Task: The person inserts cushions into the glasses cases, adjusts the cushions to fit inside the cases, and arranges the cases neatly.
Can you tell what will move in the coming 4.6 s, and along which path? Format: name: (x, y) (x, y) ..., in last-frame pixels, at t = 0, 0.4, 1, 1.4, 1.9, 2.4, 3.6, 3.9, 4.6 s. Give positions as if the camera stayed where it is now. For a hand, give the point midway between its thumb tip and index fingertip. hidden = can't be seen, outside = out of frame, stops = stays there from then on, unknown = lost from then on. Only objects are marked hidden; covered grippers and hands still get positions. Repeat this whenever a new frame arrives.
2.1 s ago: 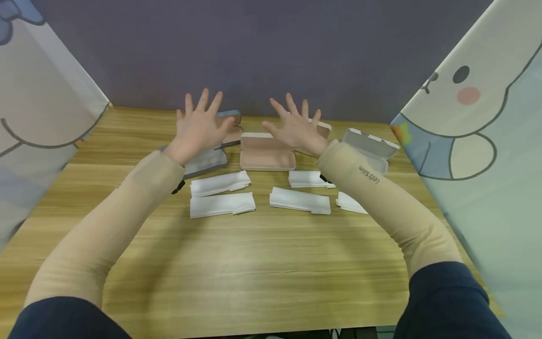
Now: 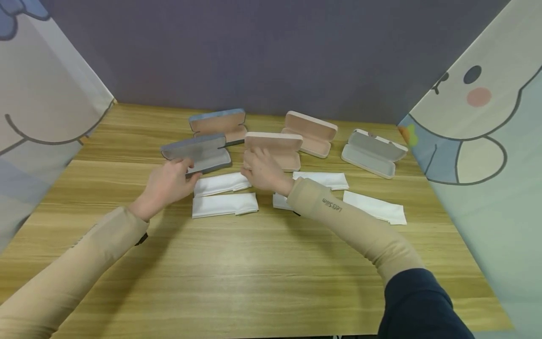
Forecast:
folded white cloth cushion: (223, 184) (223, 184) (223, 184) (223, 183) (223, 184) (222, 183) (205, 162) (200, 160) (199, 162)
left hand: (190, 173) (195, 181) (193, 188) (194, 188) (196, 188) (193, 186) (171, 162) (166, 161) (166, 166)
right hand: (239, 165) (240, 172) (243, 176) (242, 178) (243, 178) (241, 175) (226, 146) (218, 145) (215, 148)

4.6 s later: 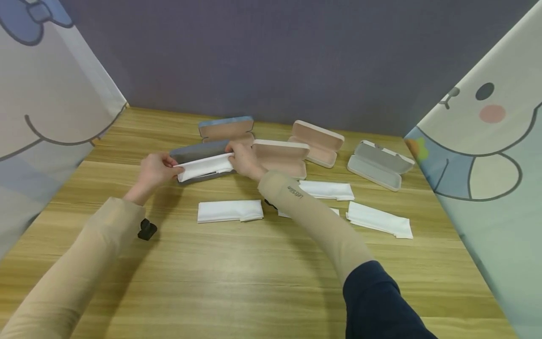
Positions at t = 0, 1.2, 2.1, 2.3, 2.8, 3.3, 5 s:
dark gray glasses case: (203, 154) (203, 154) (206, 157) (207, 157) (207, 158) (208, 161) (208, 165)
left hand: (174, 170) (175, 173) (168, 155) stops

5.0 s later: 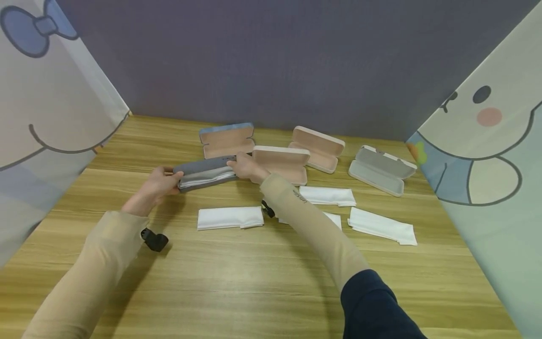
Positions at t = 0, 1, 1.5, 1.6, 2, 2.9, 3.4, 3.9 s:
dark gray glasses case: (206, 170) (205, 175) (201, 176) (196, 177) (175, 180) stops
right hand: (226, 164) (229, 168) (225, 165) (220, 171) (204, 179) (222, 160) (273, 145) (312, 143)

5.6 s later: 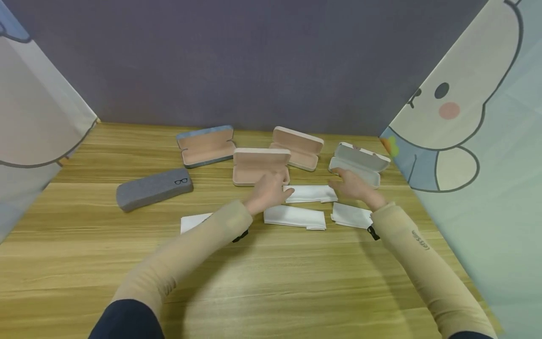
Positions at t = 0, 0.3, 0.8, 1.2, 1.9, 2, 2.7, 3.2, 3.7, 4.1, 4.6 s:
folded white cloth cushion: (311, 193) (311, 193) (309, 194) (310, 194) (310, 195) (311, 194) (298, 181) (278, 172) (264, 169) (261, 172) (261, 175)
left hand: (289, 189) (286, 197) (285, 196) (286, 195) (282, 196) (281, 196) (270, 182) (250, 170) (232, 170) (230, 174) (228, 175)
right hand: (332, 176) (330, 180) (329, 188) (331, 193) (331, 195) (331, 194) (323, 180) (303, 171) (288, 169) (283, 171) (283, 175)

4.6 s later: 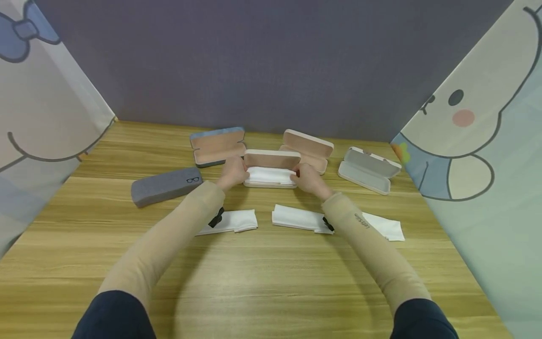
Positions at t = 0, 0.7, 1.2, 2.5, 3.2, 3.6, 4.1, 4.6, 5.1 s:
left hand: (238, 175) (239, 175) (238, 176) (244, 162) (247, 156) (247, 157) (250, 160) (250, 163) (248, 170)
right hand: (292, 178) (295, 174) (302, 173) (295, 160) (293, 160) (292, 162) (292, 167) (292, 168) (291, 174)

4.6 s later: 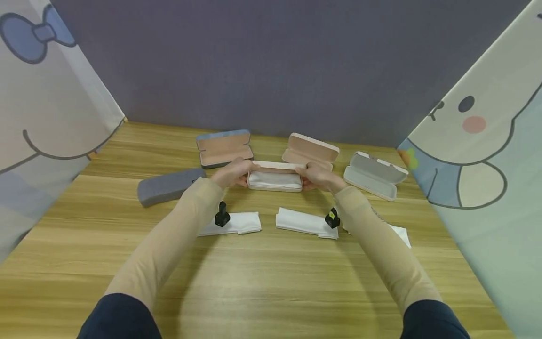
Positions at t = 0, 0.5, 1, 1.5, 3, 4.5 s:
cream glasses case with pink lining: (275, 174) (275, 175) (276, 176) (276, 177) (272, 186) (269, 190)
left hand: (255, 165) (253, 172) (252, 169) (253, 174) (248, 190) (201, 192)
right hand: (297, 171) (295, 177) (296, 179) (297, 181) (292, 192) (278, 180)

